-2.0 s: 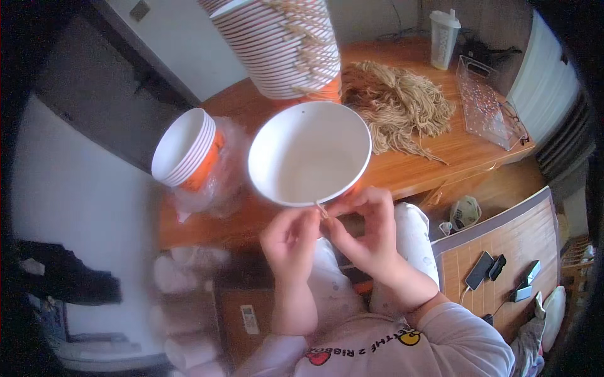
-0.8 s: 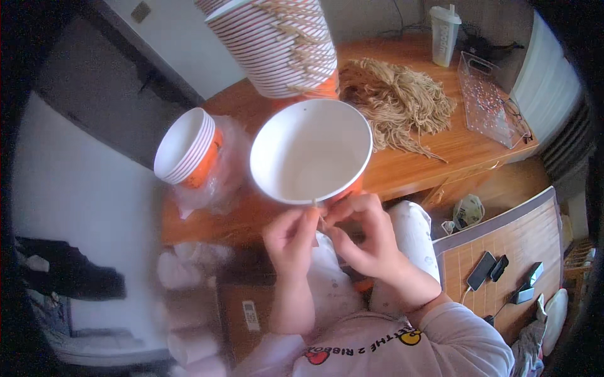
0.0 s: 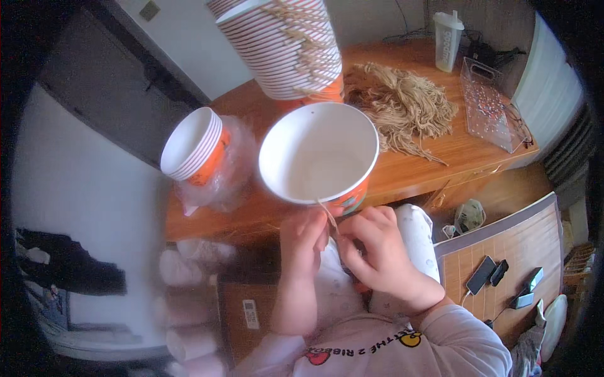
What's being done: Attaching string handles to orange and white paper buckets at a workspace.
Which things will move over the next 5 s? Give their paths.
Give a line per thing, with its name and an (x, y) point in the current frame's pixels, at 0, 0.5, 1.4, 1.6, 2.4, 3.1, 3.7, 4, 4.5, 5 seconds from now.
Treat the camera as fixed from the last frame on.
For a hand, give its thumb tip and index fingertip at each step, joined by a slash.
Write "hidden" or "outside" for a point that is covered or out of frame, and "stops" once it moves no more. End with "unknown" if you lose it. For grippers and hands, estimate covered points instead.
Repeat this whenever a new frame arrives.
orange and white paper bucket: (319, 158) (319, 158) (313, 228) (315, 266) (320, 176) (307, 174) stops
piece of tan twine: (330, 217) (329, 223) (358, 316) (349, 291) (343, 206) (350, 243) (359, 195) stops
left hand: (322, 214)/(332, 211) (312, 210)/(324, 209) (275, 264)/(216, 237) (253, 314)/(210, 284) (364, 285)/(375, 285) (294, 234)/(309, 248) (301, 239)/(317, 255) (302, 227)/(316, 247) (304, 226)/(321, 238) (294, 236)/(299, 233)
right hand: (345, 246)/(344, 239) (342, 252)/(341, 246) (397, 337)/(394, 328) (399, 275)/(403, 265) (352, 266)/(351, 260) (390, 227)/(373, 236) (382, 227)/(394, 213) (375, 238)/(382, 231) (337, 254)/(341, 235) (322, 247)/(333, 242)

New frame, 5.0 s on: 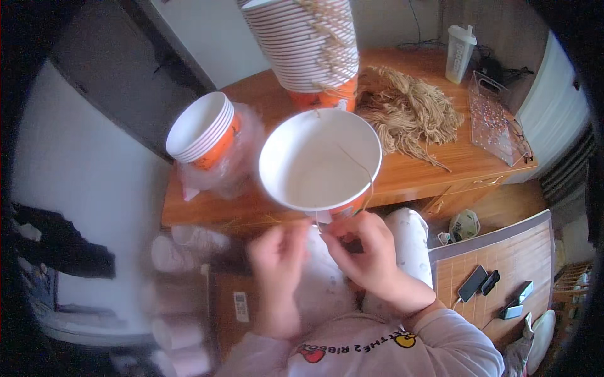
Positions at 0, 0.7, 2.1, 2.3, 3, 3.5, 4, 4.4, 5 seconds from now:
orange and white paper bucket: (321, 164) (337, 158) (321, 163) stops
left hand: (301, 225)/(305, 223) (307, 204)/(317, 196) (322, 228)/(330, 221) (318, 227)/(330, 220) (314, 224)/(331, 218) (327, 234)/(318, 215) (320, 228)/(313, 222) (314, 226)/(311, 220) (313, 228)/(303, 223)
right hand: (328, 238)/(340, 233) (322, 229)/(335, 224) (335, 246)/(336, 233) (339, 249)/(336, 233) (342, 241)/(339, 227) (337, 240)/(336, 229) (333, 231)/(333, 215) (330, 232)/(325, 218) (326, 235)/(320, 225)

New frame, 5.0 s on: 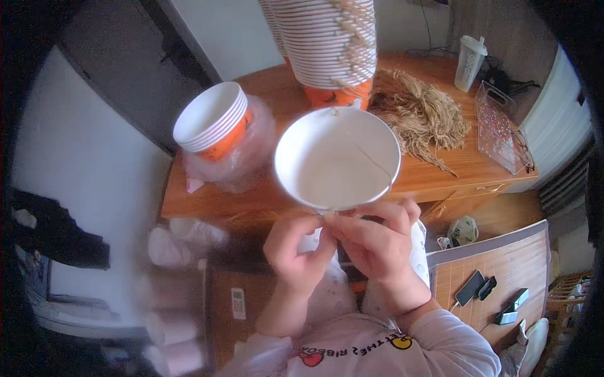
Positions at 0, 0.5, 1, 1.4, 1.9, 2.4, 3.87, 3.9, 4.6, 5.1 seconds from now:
right hand: (340, 232)/(338, 222) (341, 232)/(338, 223) (342, 231)/(343, 220) (342, 225)/(351, 227) (337, 234)/(337, 218) (337, 232)/(343, 219) (334, 236)/(338, 215) (334, 236)/(339, 214) (344, 226)/(354, 218) (345, 228)/(377, 219)

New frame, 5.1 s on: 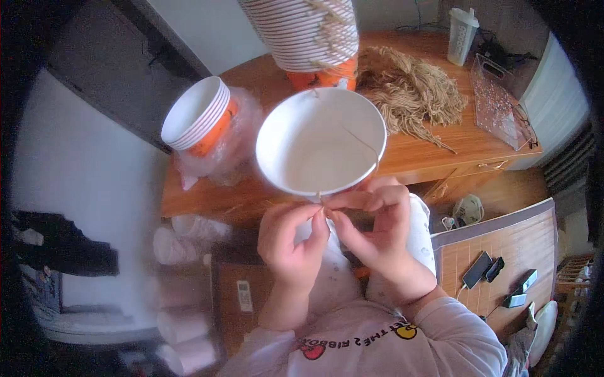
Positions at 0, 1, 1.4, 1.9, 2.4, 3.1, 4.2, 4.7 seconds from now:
left hand: (320, 212)/(315, 207) (322, 214)/(316, 211) (322, 214)/(316, 211) (312, 210)/(308, 206) (310, 204)/(314, 198) (320, 209)/(318, 200) (316, 197)/(318, 195) (310, 211)/(315, 207)

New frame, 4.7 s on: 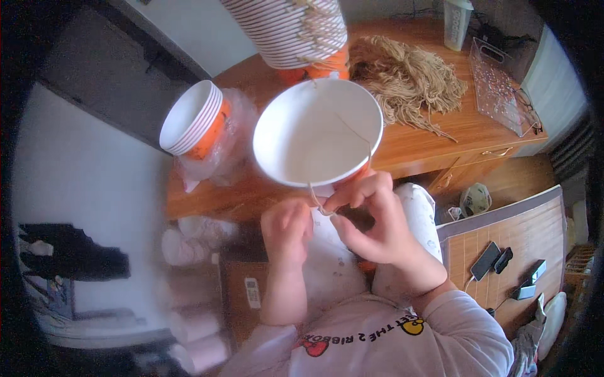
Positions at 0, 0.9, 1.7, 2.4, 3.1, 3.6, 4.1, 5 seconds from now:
orange and white paper bucket: (318, 137) (318, 137) (309, 151) (319, 27) outside outside outside outside
piece of tan twine: (370, 159) (370, 180) (383, 139) hidden hidden hidden hidden hidden
left hand: (304, 209)/(310, 204) (297, 192)/(313, 196) (291, 210)/(284, 206) (221, 111)/(211, 72) outside outside (193, 131)/(191, 125) (186, 129)/(186, 125)
right hand: (337, 220)/(351, 204) (351, 228)/(369, 218) (388, 176)/(392, 167) (402, 163)/(408, 147) (384, 166)/(389, 155) (383, 168)/(388, 159) (384, 170)/(388, 163) (415, 126)/(418, 119)

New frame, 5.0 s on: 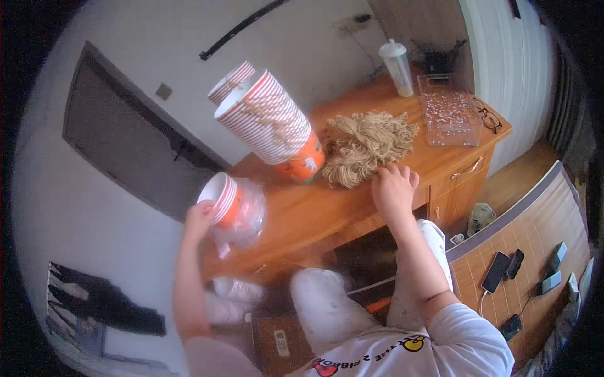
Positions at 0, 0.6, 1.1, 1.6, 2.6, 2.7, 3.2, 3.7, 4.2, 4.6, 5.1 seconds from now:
orange and white paper bucket: (214, 195) (172, 178) (283, 215) (288, 211) (290, 216) stops
piece of tan twine: hidden (375, 169) (396, 165) (368, 162) (353, 81) (341, 81) (345, 46) (265, 282) (295, 351) (295, 344) (310, 341)
left hand: (215, 209)/(215, 206) (182, 213)/(180, 210) (285, 249)/(280, 243) (296, 242)/(284, 224) unknown
right hand: (379, 178)/(381, 172) (380, 177)/(378, 163) (410, 171)/(411, 162) (375, 165)/(372, 161) (351, 47)/(353, 48) (337, 47)/(338, 48) outside (276, 282)/(272, 272) (305, 353)/(282, 349) (314, 357)/(296, 352) (362, 359)/(345, 354)

